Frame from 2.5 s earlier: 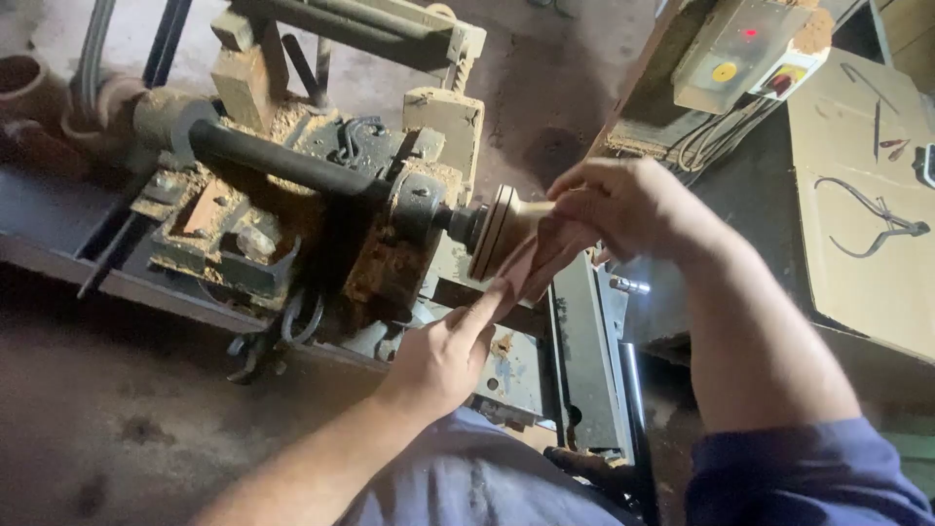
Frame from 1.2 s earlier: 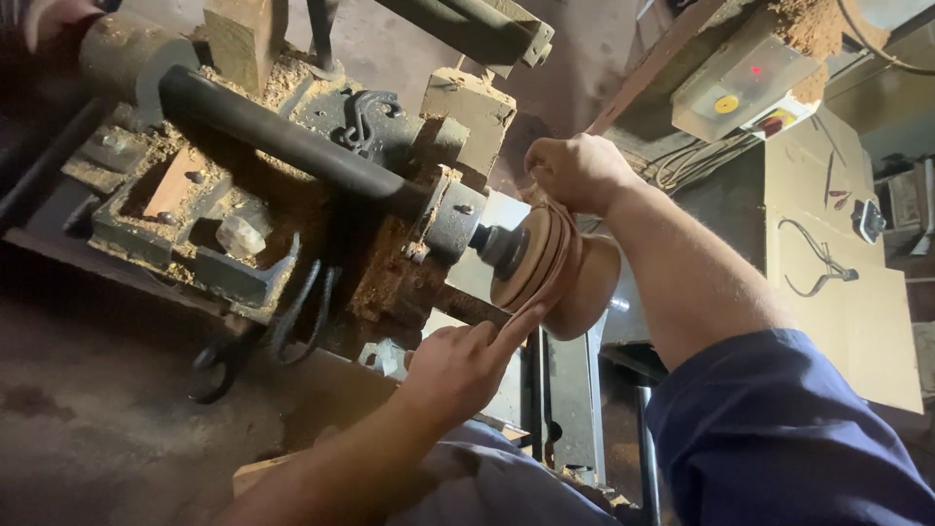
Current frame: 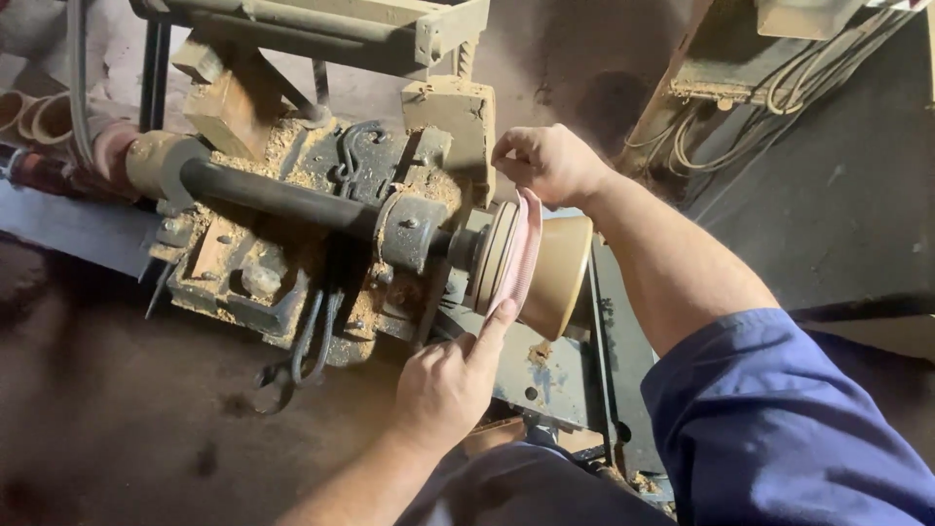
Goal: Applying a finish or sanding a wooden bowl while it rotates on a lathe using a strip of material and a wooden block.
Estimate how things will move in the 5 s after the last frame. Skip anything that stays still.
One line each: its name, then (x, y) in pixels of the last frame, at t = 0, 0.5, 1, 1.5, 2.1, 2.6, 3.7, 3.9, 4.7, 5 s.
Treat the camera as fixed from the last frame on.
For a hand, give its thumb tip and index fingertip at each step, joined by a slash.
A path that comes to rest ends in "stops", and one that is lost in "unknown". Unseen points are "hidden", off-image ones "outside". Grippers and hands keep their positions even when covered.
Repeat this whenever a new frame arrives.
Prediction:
pink polishing cloth: (524, 251) (526, 247) (525, 244) (525, 243) (528, 244) (543, 247) (477, 326) (484, 319) stops
left hand: (479, 340)/(504, 305) (475, 357)/(506, 301) (489, 344)/(510, 285) (483, 339)/(512, 271) (503, 332)/(513, 268) (509, 352)/(522, 300) (473, 348)/(474, 317) (480, 342)/(478, 310) (447, 345)/(454, 339) (445, 339)/(441, 344)
right hand: (503, 163)/(497, 166) (505, 167)/(499, 170) (502, 174)/(502, 174) (517, 182)/(506, 182) (517, 181)/(517, 175) (590, 171)/(596, 159) (472, 428)/(466, 420) (485, 412)/(464, 398) (433, 343)/(437, 373) (426, 341)/(426, 371)

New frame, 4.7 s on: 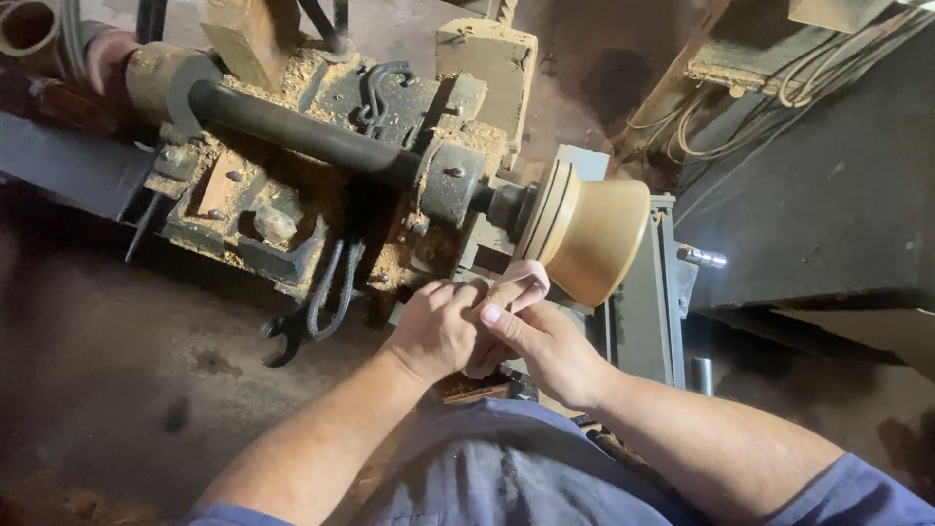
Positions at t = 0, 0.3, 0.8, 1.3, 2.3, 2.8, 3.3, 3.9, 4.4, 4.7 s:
pink polishing cloth: (523, 283) (518, 282) (519, 284) (519, 283) (516, 277) (516, 276) (507, 270) (506, 268) (505, 265) (513, 270)
left hand: (475, 309)/(479, 304) (477, 302)/(468, 308) (488, 302)/(483, 291) (487, 301)/(485, 288) (488, 297)/(476, 292) (486, 292)/(480, 280) (483, 288)/(486, 277) (481, 294)/(491, 284) (489, 294)/(500, 271) (488, 291)/(482, 291)
right hand: (481, 304)/(477, 335) (472, 301)/(466, 333) (476, 295)/(468, 333) (475, 289)/(466, 324) (465, 288)/(461, 322) (476, 291)/(488, 330) (456, 293)/(460, 326) (465, 294)/(462, 321) (463, 298)/(461, 322) (476, 289)/(467, 326)

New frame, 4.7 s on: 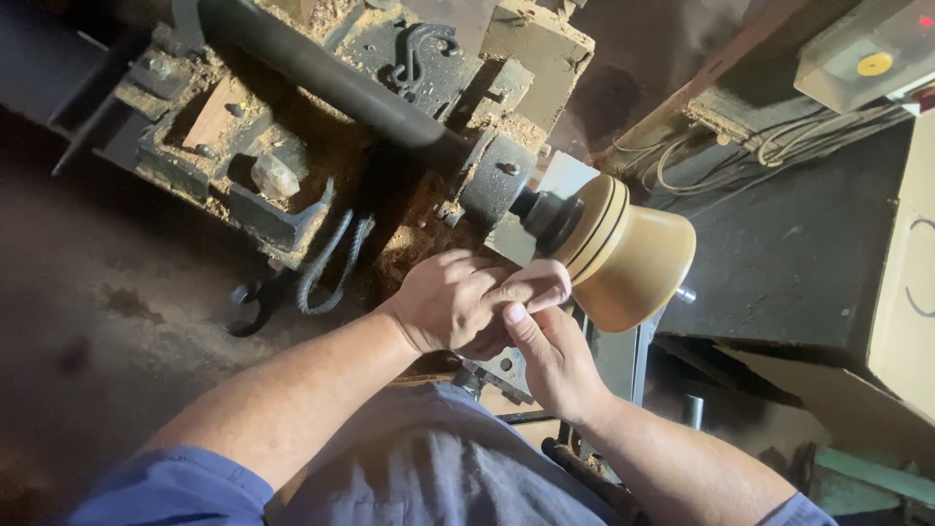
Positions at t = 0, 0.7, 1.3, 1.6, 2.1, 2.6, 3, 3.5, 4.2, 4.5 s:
pink polishing cloth: (542, 283) (544, 288) (544, 291) (544, 292) (545, 292) (539, 287) (538, 287) (567, 344) (584, 442) (548, 463)
left hand: (508, 299)/(497, 297) (495, 302)/(505, 298) (487, 299)/(503, 295) (487, 297)/(505, 292) (496, 297)/(493, 299) (493, 301)/(507, 293) (491, 300)/(516, 284) (539, 382)/(546, 359) (513, 514)/(493, 495) (522, 507)/(527, 467)
right hand: (510, 300)/(485, 334) (528, 279)/(491, 319) (539, 274)/(509, 322) (538, 270)/(510, 315) (538, 273)/(509, 315) (519, 290)/(494, 334) (529, 294)/(494, 339) (601, 366)/(587, 362) (663, 423)/(650, 410) (555, 516)/(579, 395)

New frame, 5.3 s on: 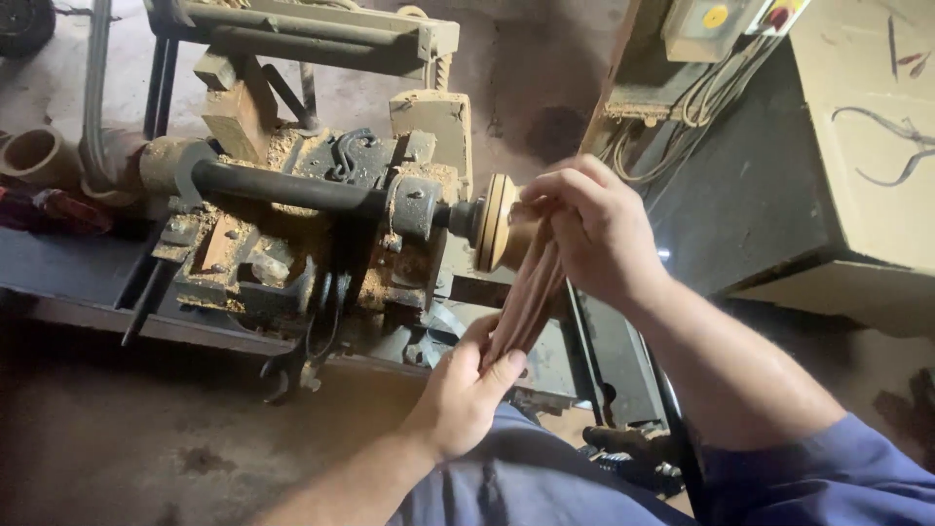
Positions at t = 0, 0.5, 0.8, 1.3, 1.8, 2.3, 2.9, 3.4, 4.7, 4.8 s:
pink polishing cloth: (529, 292) (518, 275) (507, 223) (522, 222) (524, 223) (528, 219) (533, 216) (519, 231) (491, 312) (484, 324)
left hand: (523, 357)/(520, 332) (506, 328)/(510, 287) (497, 303)/(504, 252) (493, 295)/(495, 256) (488, 296)/(497, 253) (489, 290)/(498, 253) (495, 291)/(502, 253) (495, 310)/(503, 283) (458, 314)/(475, 316) (453, 313)/(472, 304)
right hand: (569, 201)/(530, 202) (514, 174)/(544, 196) (486, 143)/(507, 141) (494, 153)/(507, 154) (493, 156)/(508, 157) (491, 158)/(504, 159) (486, 163)/(503, 164) (494, 139)/(520, 149) (524, 363)/(533, 311) (519, 370)/(547, 354)

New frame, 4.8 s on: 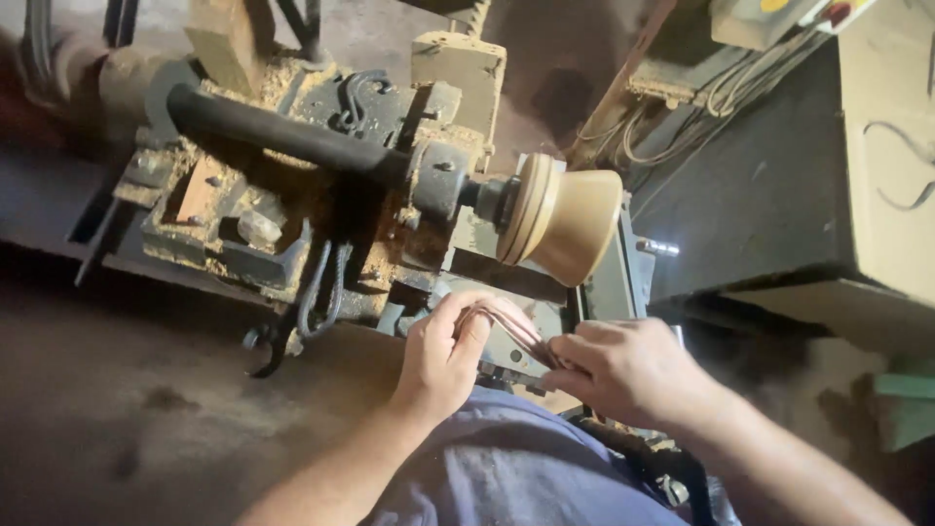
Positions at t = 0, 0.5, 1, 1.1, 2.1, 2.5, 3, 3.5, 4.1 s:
pink polishing cloth: (511, 324) (568, 312) (573, 231) (573, 226) (583, 229) (583, 234) (582, 235) (583, 239) (586, 242)
left hand: (482, 313)/(502, 303) (531, 329)/(527, 309) (526, 280)/(557, 230) (527, 277)/(556, 224) (522, 279)/(552, 222) (532, 294)/(558, 230) (527, 295)/(562, 230) (543, 289)/(561, 238) (553, 291)/(582, 240)
right hand: (541, 377)/(573, 363) (622, 317)/(607, 302) (559, 185)/(588, 154) (554, 182)/(596, 155) (564, 184)/(623, 172) (575, 187)/(613, 181) (586, 196)/(641, 194) (591, 214)/(646, 236) (605, 231)/(624, 264)

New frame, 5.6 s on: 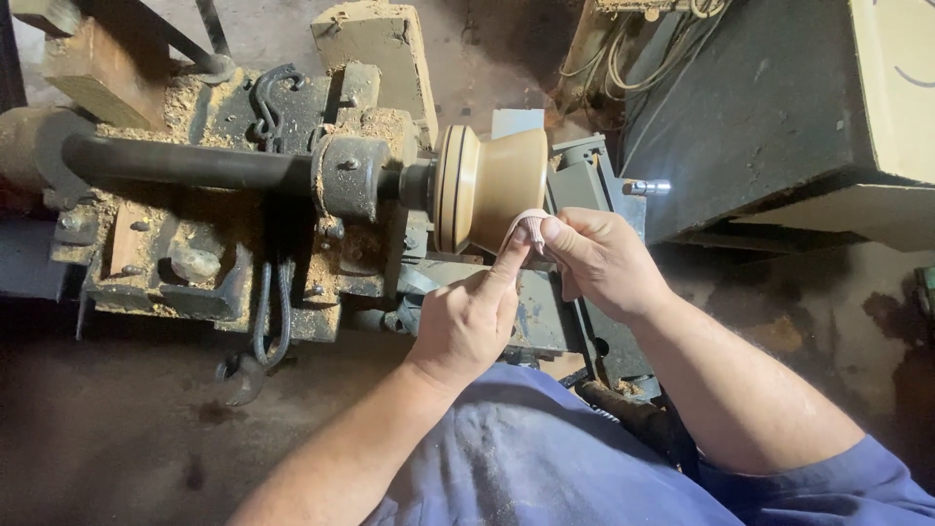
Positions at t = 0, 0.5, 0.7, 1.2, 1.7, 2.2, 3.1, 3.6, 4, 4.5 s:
pink polishing cloth: (533, 231) (533, 230) (535, 231) (534, 228) (535, 223) (556, 225) (532, 220) (522, 228) (518, 221) (489, 226)
left hand: (503, 282)/(526, 236) (502, 282)/(529, 237) (503, 281)/(529, 238) (502, 280)/(527, 236) (508, 273)/(537, 229) (533, 270)/(563, 226) (514, 265)/(532, 217) (498, 283)/(516, 233) (493, 280)/(510, 223) (484, 286)/(469, 212)
right hand: (538, 224)/(555, 265) (536, 221)/(555, 266) (534, 220)/(556, 266) (538, 216)/(560, 264) (545, 216)/(558, 263) (557, 211)/(568, 261) (544, 211)/(556, 250) (541, 224)/(554, 255) (544, 220)/(565, 241) (495, 281)/(490, 257)

